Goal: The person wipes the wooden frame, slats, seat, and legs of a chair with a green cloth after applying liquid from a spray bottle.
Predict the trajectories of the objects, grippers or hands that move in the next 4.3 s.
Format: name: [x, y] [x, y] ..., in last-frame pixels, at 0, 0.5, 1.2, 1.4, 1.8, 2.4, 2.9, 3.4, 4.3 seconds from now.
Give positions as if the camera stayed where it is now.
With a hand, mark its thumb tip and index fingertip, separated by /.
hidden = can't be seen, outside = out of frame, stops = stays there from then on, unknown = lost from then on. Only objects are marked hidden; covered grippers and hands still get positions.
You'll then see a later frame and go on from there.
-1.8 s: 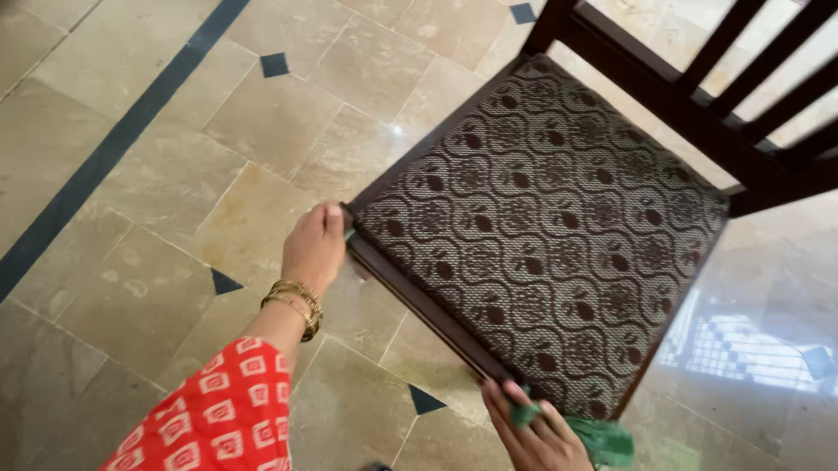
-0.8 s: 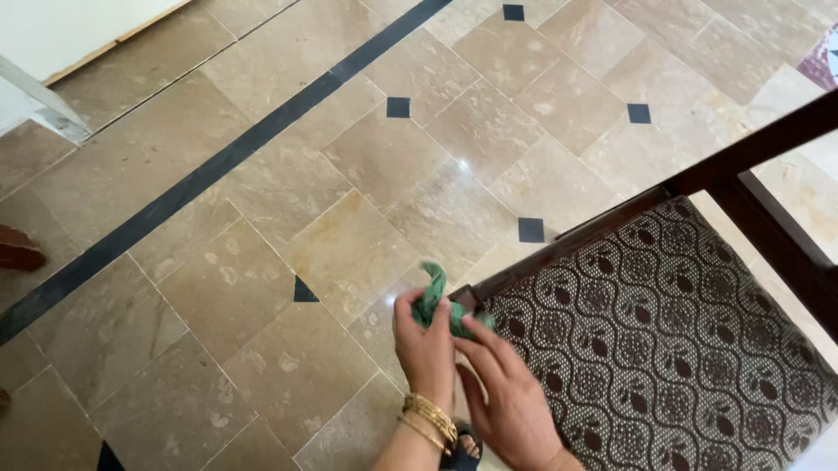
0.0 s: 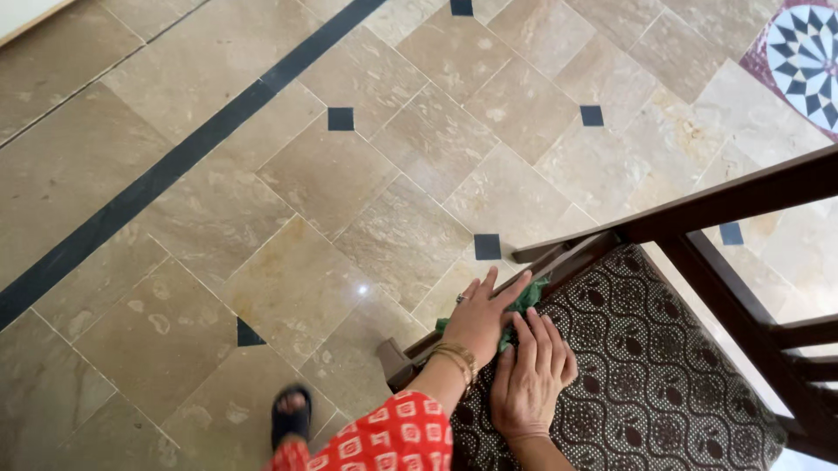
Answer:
green cloth: [511, 309] [547, 257] [492, 287] [551, 249] [556, 243] [517, 257] [531, 264] [556, 243] [521, 267]
left hand: [507, 314]/[526, 280] [547, 263]/[551, 240] [499, 274]/[494, 280] [561, 243]/[551, 242] [560, 245]/[557, 232] [528, 265]/[518, 259] [534, 264]/[521, 267] [556, 247]/[546, 253] [518, 283]/[517, 243]
right hand: [509, 347]/[520, 316] [505, 310]/[547, 290] [591, 218]/[601, 210] [594, 215]/[597, 213] [591, 214]/[588, 224] [581, 212]/[583, 227] [583, 212]/[586, 230] [586, 205]/[585, 223] [505, 280]/[524, 266]

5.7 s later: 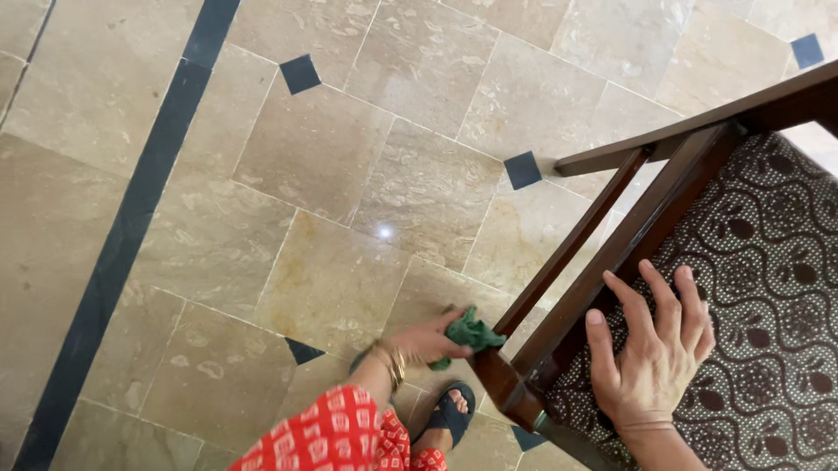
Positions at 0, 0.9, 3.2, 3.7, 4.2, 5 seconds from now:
green cloth: [469, 334] [470, 324] [459, 296] [460, 314] [460, 292] [511, 346]
left hand: [479, 351]/[478, 309] [488, 340]/[488, 335] [455, 284]/[458, 294] [452, 302]/[458, 311] [451, 290]/[455, 300] [494, 353]/[500, 349]
right hand: [595, 311]/[611, 279] [540, 346]/[531, 317] unknown

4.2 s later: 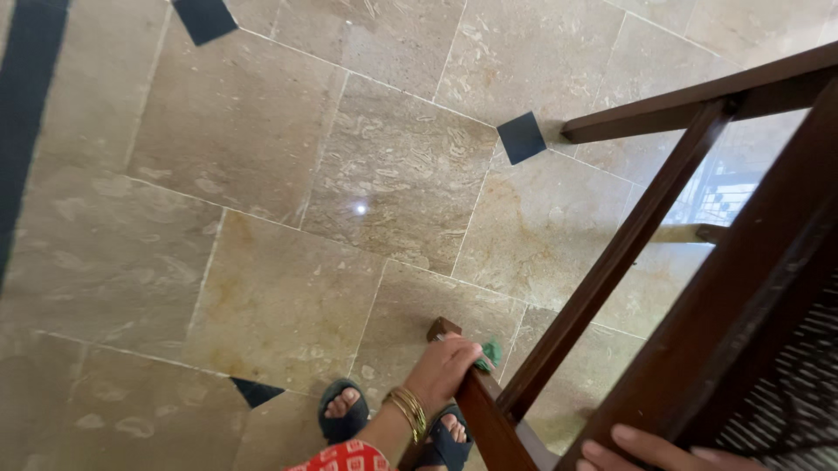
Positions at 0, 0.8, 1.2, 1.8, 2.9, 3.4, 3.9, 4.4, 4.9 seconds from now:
green cloth: [486, 356] outside [588, 457] outside outside [521, 372] [497, 355] [502, 347] [538, 394]
left hand: [475, 355]/[479, 364] outside outside outside/[545, 470] outside/[569, 427] [471, 349]/[493, 340] [472, 339]/[459, 336] [463, 324]/[467, 319] [542, 397]/[512, 386]
right hand: outside/[596, 451] outside outside outside outside [682, 442]/[664, 399] [657, 406]/[643, 369] [645, 416]/[633, 377] [653, 455]/[648, 418]

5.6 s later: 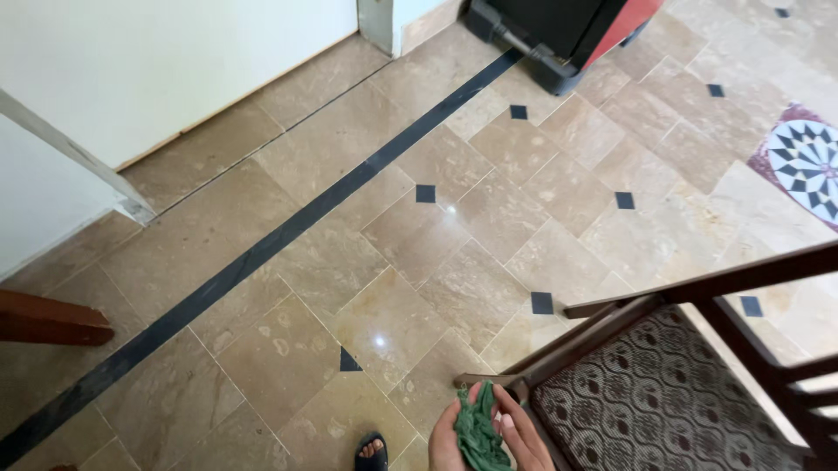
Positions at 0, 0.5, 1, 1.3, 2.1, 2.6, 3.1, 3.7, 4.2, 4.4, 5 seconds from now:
green cloth: [479, 429] [493, 460] outside outside hidden hidden hidden outside outside outside [698, 334]
spray bottle with white and orange nozzle: hidden hidden hidden hidden hidden hidden hidden outside outside outside [749, 468]
left hand: [454, 402]/[477, 389] [467, 408]/[506, 399] outside/[484, 444] outside unknown
right hand: [509, 417]/[500, 397] outside/[525, 423] outside outside unknown

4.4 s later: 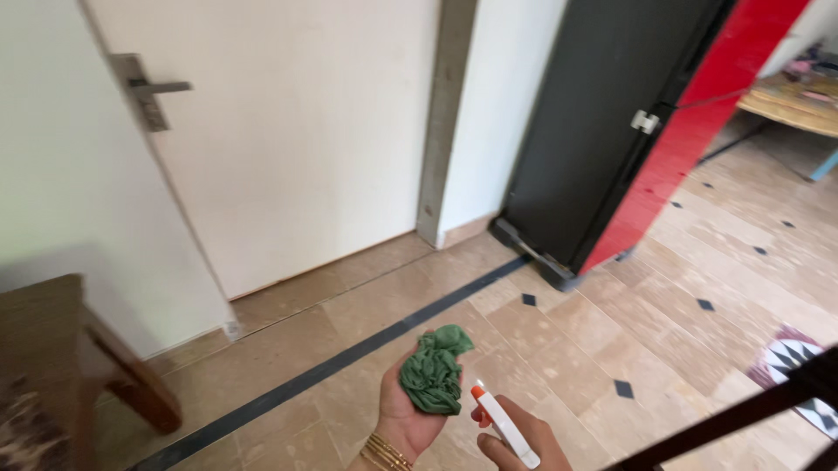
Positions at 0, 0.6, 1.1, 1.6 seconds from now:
green cloth: [433, 370] [540, 344] [539, 305] [570, 310]
spray bottle with white and orange nozzle: [511, 440] [587, 438] [570, 402] [589, 399]
left hand: [415, 343]/[432, 331] [516, 311]/[556, 314] [529, 277]/[560, 284] [570, 284]/[594, 294]
right hand: [489, 442]/[480, 411] [564, 405]/[566, 403] [549, 344]/[564, 372] [577, 336]/[584, 372]

